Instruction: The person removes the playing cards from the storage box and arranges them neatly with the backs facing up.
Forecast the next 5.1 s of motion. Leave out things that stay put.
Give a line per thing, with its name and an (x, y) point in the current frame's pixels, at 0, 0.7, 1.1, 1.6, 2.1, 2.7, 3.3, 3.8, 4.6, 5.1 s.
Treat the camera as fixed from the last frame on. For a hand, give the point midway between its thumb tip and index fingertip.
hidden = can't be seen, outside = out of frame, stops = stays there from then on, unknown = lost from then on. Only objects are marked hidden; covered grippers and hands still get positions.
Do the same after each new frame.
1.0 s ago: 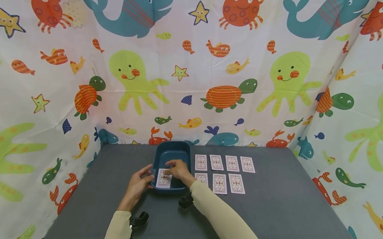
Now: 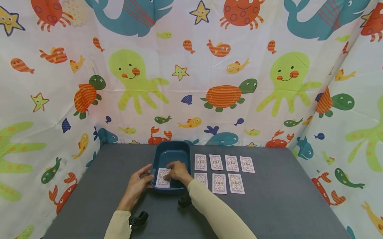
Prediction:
red-patterned playing card: (163, 178) (163, 176) (163, 172) (164, 166) (165, 164) (168, 161) (178, 165) (190, 169) (212, 176) (225, 177)
right hand: (168, 172) (169, 170) (169, 164) (171, 158) (173, 155) (176, 152) (186, 155) (197, 159) (218, 165) (231, 166)

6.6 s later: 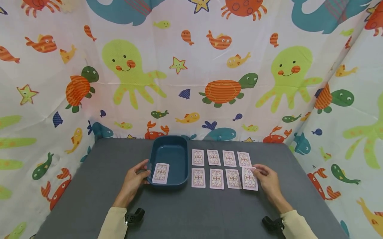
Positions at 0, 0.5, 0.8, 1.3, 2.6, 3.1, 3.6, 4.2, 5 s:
right hand: (253, 166) (254, 168) (252, 169) (253, 169) (249, 160) (237, 157) (224, 159) (205, 162) (183, 163)

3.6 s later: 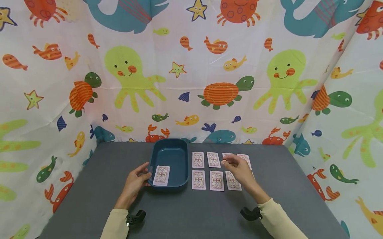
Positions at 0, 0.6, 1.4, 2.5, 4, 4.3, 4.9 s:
right hand: (223, 160) (205, 163) (183, 164) (165, 160) (165, 167) stops

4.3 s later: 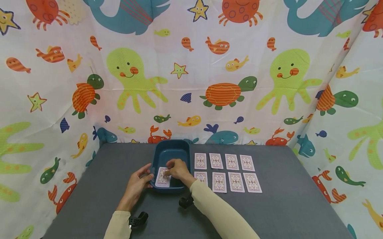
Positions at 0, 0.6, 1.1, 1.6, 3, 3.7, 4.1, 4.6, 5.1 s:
red-patterned playing card: (163, 177) (163, 177) (163, 177) (162, 176) (168, 164) (186, 169) (198, 171) (204, 179) (206, 187)
right hand: (168, 168) (169, 170) (170, 173) (169, 168) (177, 155) (194, 159) (205, 161) (212, 168) (213, 175)

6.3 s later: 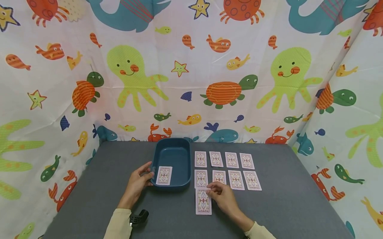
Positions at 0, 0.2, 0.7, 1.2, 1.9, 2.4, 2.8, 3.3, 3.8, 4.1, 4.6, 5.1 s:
right hand: (208, 189) (208, 190) (207, 191) (207, 190) (210, 183) (209, 172) (206, 170) (203, 165) (193, 159) (185, 157) (174, 157) (167, 159)

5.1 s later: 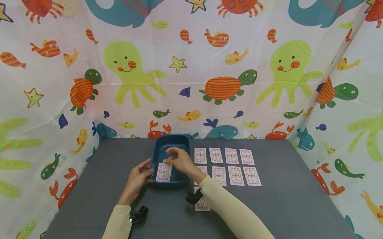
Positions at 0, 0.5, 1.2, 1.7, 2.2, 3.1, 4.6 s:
red-patterned playing card: (164, 172) (164, 172) (164, 172) (163, 172) (164, 173) (164, 170) (167, 157)
right hand: (167, 156) (166, 159) (168, 163) (169, 167) (169, 168) (169, 163) (176, 148)

